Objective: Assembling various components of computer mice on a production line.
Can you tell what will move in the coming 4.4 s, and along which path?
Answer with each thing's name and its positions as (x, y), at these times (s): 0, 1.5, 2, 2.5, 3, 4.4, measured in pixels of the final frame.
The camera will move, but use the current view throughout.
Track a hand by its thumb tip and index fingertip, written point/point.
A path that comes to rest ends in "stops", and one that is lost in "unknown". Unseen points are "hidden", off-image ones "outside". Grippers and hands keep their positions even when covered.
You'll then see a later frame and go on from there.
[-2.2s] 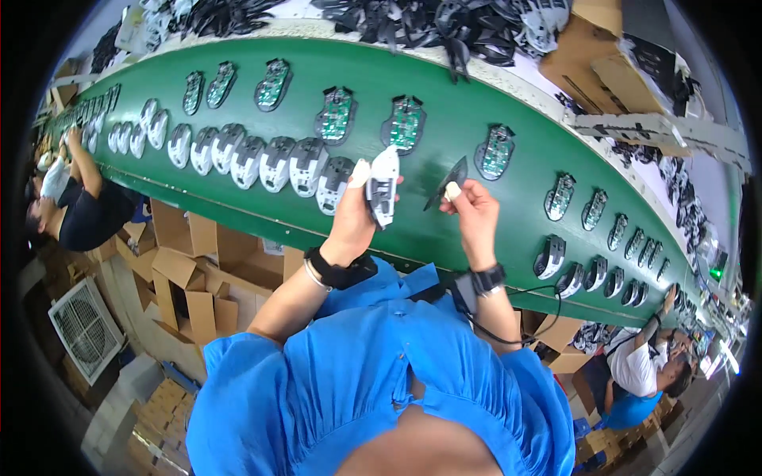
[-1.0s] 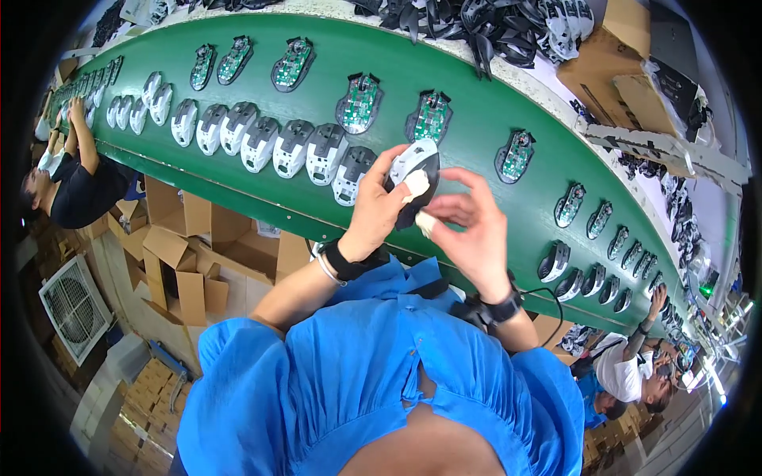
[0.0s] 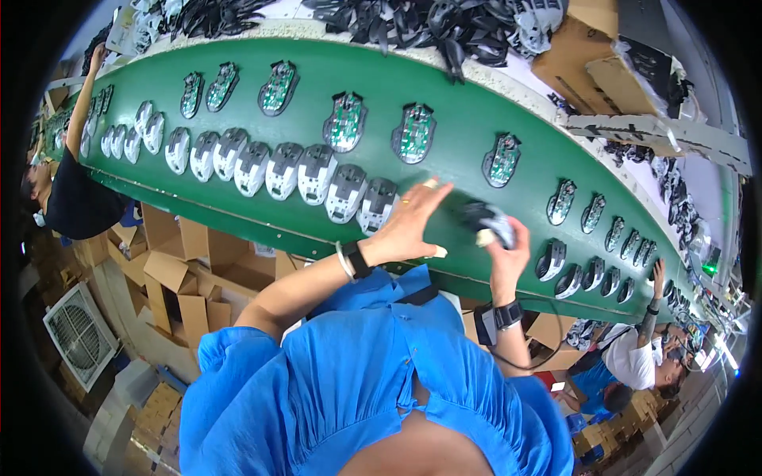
white and black mouse shell: (489, 223) hidden (520, 237) stops
white and black mouse shell: (377, 205) (393, 148) (387, 148) (395, 122) (364, 228) (290, 128)
black plastic side panel: hidden (485, 148) (414, 154) (429, 129) hidden hidden
left hand: (437, 247)/(441, 187) (380, 125)/(391, 115) (383, 128)/(390, 114) (409, 184)/(403, 135) (369, 284)/(387, 187) (327, 123)/(350, 117)
right hand: (484, 238)/(503, 222) (488, 159)/(483, 146) (411, 168)/(421, 163) (421, 158)/(423, 137) (385, 282)/(407, 206) (356, 160)/(366, 123)

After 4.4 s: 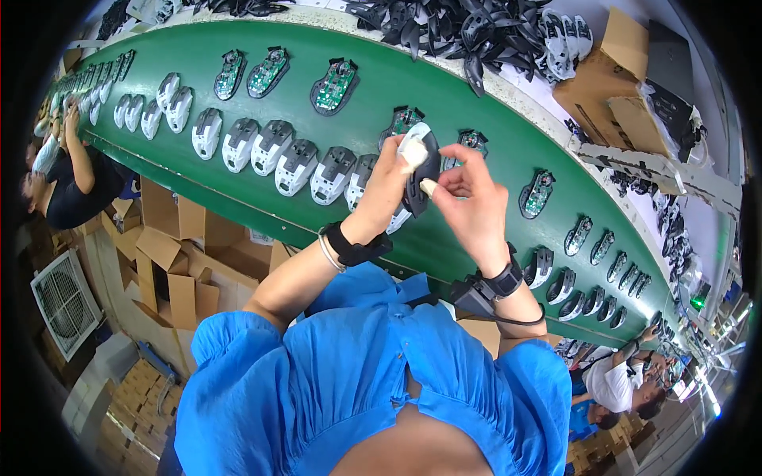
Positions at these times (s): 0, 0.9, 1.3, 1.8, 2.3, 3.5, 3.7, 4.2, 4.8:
white and black mouse shell: (417, 164) (430, 179) (448, 209) (508, 251) stops
white and black mouse shell: (398, 214) (398, 214) (398, 214) (398, 214) (398, 214) (423, 159) (431, 149) (426, 238) (409, 287)
black plastic side panel: (425, 176) (432, 190) (437, 222) hidden hidden hidden hidden hidden hidden
black plastic side panel: hidden hidden hidden hidden hidden (437, 169) (447, 155) hidden hidden
left hand: (403, 143)/(417, 138) (433, 199)/(428, 148) (426, 243)/(428, 207) (401, 230)/(400, 184) (399, 240)/(403, 195) (418, 151)/(415, 122) (429, 203)/(422, 147) (401, 280)/(422, 213) (392, 318)/(411, 242)
right hand: (428, 185)/(444, 152) (456, 169)/(441, 149) (444, 223)/(444, 191) (504, 224)/(533, 221) (506, 59)/(509, 50) (433, 185)/(445, 159) (443, 172)/(456, 145) (413, 267)/(433, 185) (386, 315)/(394, 233)

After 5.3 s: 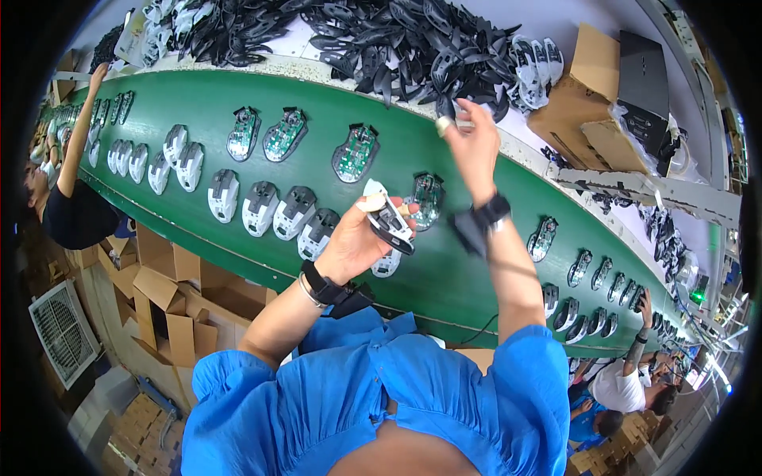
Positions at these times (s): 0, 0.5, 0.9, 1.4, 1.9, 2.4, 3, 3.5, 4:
white and black mouse shell: (388, 218) (371, 206) (366, 185) (369, 191) (395, 216) (453, 271) (477, 297) stops
white and black mouse shell: (385, 259) (385, 259) (385, 259) (385, 259) (385, 259) (385, 259) (385, 259) (381, 247) (366, 221)
black plastic side panel: (446, 107) (430, 118) (395, 174) (393, 195) (412, 226) (448, 271) hidden hidden hidden
black plastic side panel: hidden hidden hidden hidden hidden hidden hidden (474, 109) (436, 222)
left hand: (372, 196)/(403, 196) (367, 182)/(382, 183) (344, 155)/(375, 153) (397, 197)/(385, 166) (415, 240)/(410, 195) (426, 295)/(436, 238) (366, 267)/(370, 231) (390, 277)/(393, 235) (382, 249)/(357, 187)
right hand: (446, 123)/(459, 104) (437, 123)/(441, 116) (398, 195)/(405, 172) (391, 221)/(405, 179) (426, 210)/(414, 188) (457, 282)/(476, 260) (469, 109)/(474, 111) (476, 116)/(475, 111) (437, 233)/(442, 231)

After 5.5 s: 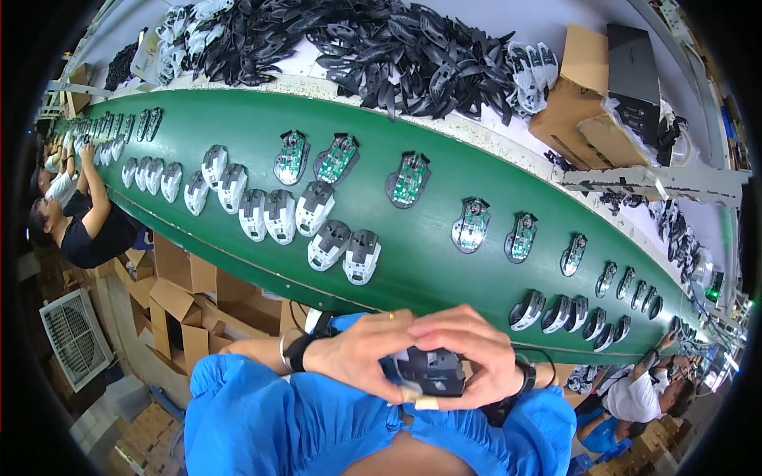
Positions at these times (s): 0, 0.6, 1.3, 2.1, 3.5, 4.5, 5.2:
white and black mouse shell: (426, 370) (371, 207) (378, 227) (366, 206) (498, 296) (494, 301) (494, 301)
white and black mouse shell: (362, 256) (362, 256) (362, 256) (362, 256) (362, 256) (362, 256) (370, 272)
black plastic side panel: hidden (451, 81) (453, 162) (388, 221) (495, 291) hidden hidden
black plastic side panel: hidden hidden hidden hidden hidden (434, 189) (413, 263)
left hand: (410, 390)/(433, 339) (375, 212)/(404, 207) (376, 228)/(390, 214) (374, 202)/(388, 193) (415, 242)/(420, 201) (371, 284)/(393, 259) (365, 290)/(373, 249)
right hand: (421, 399)/(422, 340) (445, 90)/(464, 82) (461, 163)/(468, 155) (391, 231)/(405, 215) (488, 305)/(510, 302) (443, 202)/(436, 194) (411, 262)/(417, 268)

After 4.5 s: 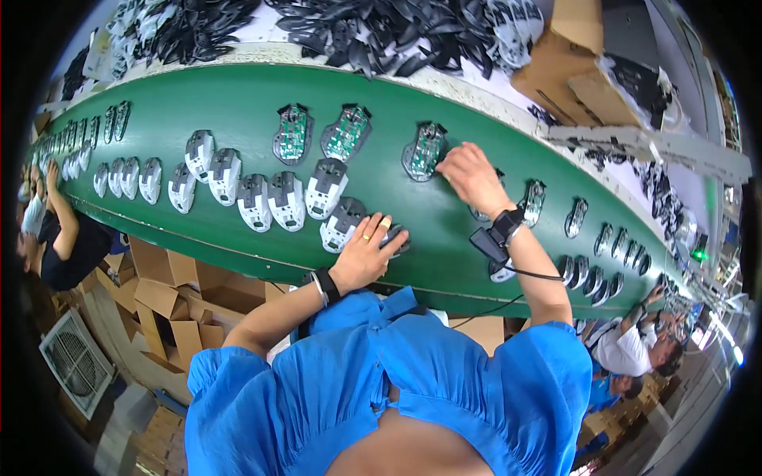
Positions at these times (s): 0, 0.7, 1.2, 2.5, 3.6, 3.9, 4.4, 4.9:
white and black mouse shell: (394, 240) (401, 254) (388, 223) (379, 329) (300, 161) (340, 160) (352, 180) (376, 195)
black plastic side panel: (443, 158) (421, 232) (400, 221) (406, 343) hidden hidden hidden hidden
black plastic side panel: hidden hidden hidden hidden (399, 63) (377, 168) (379, 190) (392, 206)
left hand: (383, 258)/(405, 230) (378, 264)/(384, 223) (377, 195)/(378, 184) (374, 357)/(390, 285) (321, 166)/(337, 155) (335, 145)/(360, 139) (375, 194)/(363, 156) (383, 228)/(377, 179)
right hand: (452, 172)/(445, 164) (420, 231)/(425, 236) (406, 223)/(407, 226) (412, 360)/(398, 275) (403, 65)/(405, 57) (372, 182)/(384, 159) (375, 216)/(397, 153) (399, 186)/(390, 168)

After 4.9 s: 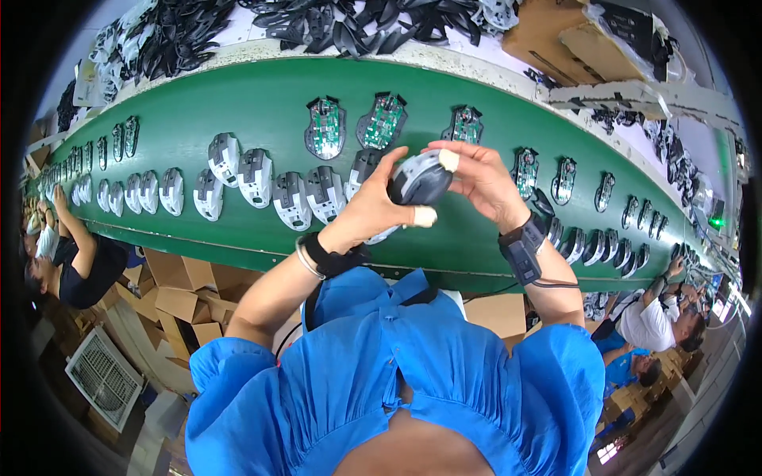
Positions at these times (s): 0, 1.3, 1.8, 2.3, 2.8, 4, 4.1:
white and black mouse shell: (420, 178) (503, 233) stops
white and black mouse shell: (381, 232) (395, 224) (393, 219) (384, 214) (365, 196) stops
black plastic side panel: (429, 188) (490, 231) hidden hidden hidden hidden hidden
black plastic side panel: (542, 202) (532, 201) (470, 204) (449, 197) (384, 202) stops
left hand: (428, 211)/(414, 163) (395, 245)/(389, 200) (387, 196)/(391, 185) (378, 194)/(375, 176) (361, 175)/(360, 158) (380, 240)/(366, 178) (378, 243)/(364, 180)
right hand: (439, 168)/(427, 151) (537, 209)/(544, 200) (479, 209)/(478, 205) (454, 195)/(465, 192) (397, 194)/(402, 182) (399, 201)/(392, 192) (398, 204)/(390, 196)

